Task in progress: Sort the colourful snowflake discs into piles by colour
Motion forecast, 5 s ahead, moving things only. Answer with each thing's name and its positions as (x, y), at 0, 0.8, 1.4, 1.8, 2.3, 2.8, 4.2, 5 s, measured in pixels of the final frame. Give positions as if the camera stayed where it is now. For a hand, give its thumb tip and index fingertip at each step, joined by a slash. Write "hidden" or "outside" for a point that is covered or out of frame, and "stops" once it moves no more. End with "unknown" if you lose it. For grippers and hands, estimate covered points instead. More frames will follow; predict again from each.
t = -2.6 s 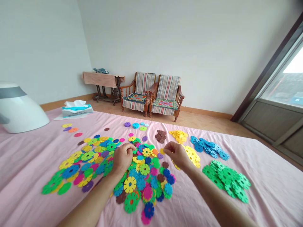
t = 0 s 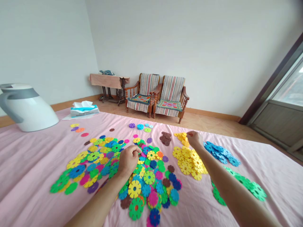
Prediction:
yellow snowflake disc: (151, 155) (151, 155) (190, 158) hidden hidden hidden hidden hidden
yellow snowflake disc: hidden hidden hidden hidden (140, 152) (139, 152) (181, 156) hidden
left hand: (135, 152)/(142, 153) (134, 151)/(140, 151) (134, 151)/(140, 152) (141, 160)/(142, 158) (139, 153)/(139, 156) (136, 151)/(138, 150) (178, 155)/(179, 153) (133, 187)/(136, 185)
right hand: (185, 132)/(186, 132) (151, 158)/(150, 152) (193, 158)/(190, 157) (193, 159)/(191, 160) (179, 189)/(176, 194) (182, 192)/(178, 197) (188, 190)/(187, 198) (187, 189)/(187, 198)

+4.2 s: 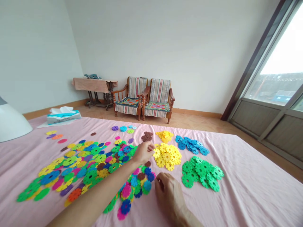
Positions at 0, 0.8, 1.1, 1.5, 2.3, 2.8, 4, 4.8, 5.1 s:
large yellow snowflake disc: hidden (110, 186) (111, 186) (118, 164) (156, 147) hidden hidden hidden hidden
yellow snowflake disc: hidden hidden hidden hidden hidden (108, 179) (108, 178) (158, 149) hidden
left hand: (154, 152)/(155, 150) (105, 186)/(110, 183) (107, 190)/(113, 184) (126, 167)/(126, 167) (156, 145)/(157, 145) (118, 167)/(120, 165) (104, 181)/(105, 177) (156, 155)/(159, 154) (143, 148)/(146, 148)

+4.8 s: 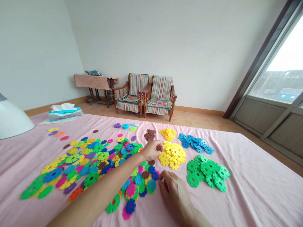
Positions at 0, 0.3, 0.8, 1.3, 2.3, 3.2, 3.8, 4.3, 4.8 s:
yellow snowflake disc: (141, 152) (141, 152) (140, 149) (139, 146) hidden hidden hidden hidden hidden
brown snowflake disc: (151, 162) (151, 162) (151, 162) (151, 162) (151, 162) (150, 163) (151, 146) (148, 136) hidden
purple snowflake disc: (147, 154) (147, 154) (147, 154) (147, 154) (145, 156) (138, 178) stops
left hand: (159, 153)/(163, 152) (146, 146)/(150, 146) (136, 154)/(141, 151) (139, 146)/(139, 148) (147, 161)/(151, 160) (120, 150)/(122, 151) (116, 149)/(118, 151) (117, 150)/(120, 151) (120, 157)/(127, 153)
right hand: (163, 181)/(160, 184) (163, 182)/(160, 184) (163, 181)/(160, 184) (163, 181)/(160, 184) (163, 181)/(160, 184) (152, 163)/(150, 167) (154, 146)/(150, 146) (150, 140)/(146, 140) (128, 153)/(123, 147)

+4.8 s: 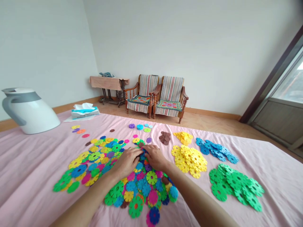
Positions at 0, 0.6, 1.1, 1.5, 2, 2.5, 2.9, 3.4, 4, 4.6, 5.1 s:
purple snowflake disc: (149, 168) (149, 168) (149, 168) (149, 168) (149, 168) (149, 168) (149, 168) (149, 168) (149, 168) (149, 168) (160, 183)
left hand: (139, 157)/(146, 154) (141, 156)/(149, 157) (134, 142)/(142, 138) (131, 147)/(138, 147) (135, 140)/(143, 137) (137, 155)/(148, 157) (143, 142)/(147, 141) (154, 139)/(153, 136) (143, 140)/(148, 137) (160, 188)/(166, 183) (161, 188)/(164, 185)
right hand: (145, 154)/(141, 148) (172, 176)/(166, 171) (179, 178)/(174, 179) (178, 179)/(174, 182) stops

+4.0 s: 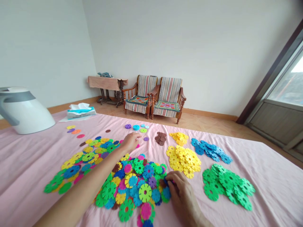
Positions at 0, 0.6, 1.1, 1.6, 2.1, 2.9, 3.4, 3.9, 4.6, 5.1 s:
purple snowflake disc: (152, 182) (152, 182) (153, 184) (150, 159) (146, 139) (146, 138) (147, 137) (152, 129) stops
left hand: (138, 141)/(143, 138) (152, 189)/(159, 184) (153, 189)/(157, 186) (149, 160)/(152, 160) (146, 134)/(144, 133) (149, 138)/(148, 136) (149, 136)/(147, 133) (154, 129)/(153, 126) (145, 141)/(148, 141) (140, 168)/(143, 170)

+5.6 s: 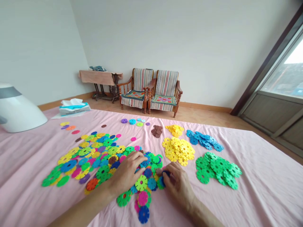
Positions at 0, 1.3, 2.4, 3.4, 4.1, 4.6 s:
small pink disc: (134, 139) hidden (132, 138) (148, 143) stops
small green disc: hidden (150, 141) (137, 133) stops
left hand: (144, 168)/(151, 161) (148, 140)/(150, 142) (133, 140)/(131, 138) (137, 140)/(141, 141) (134, 152)/(137, 152) (142, 158)/(144, 157)

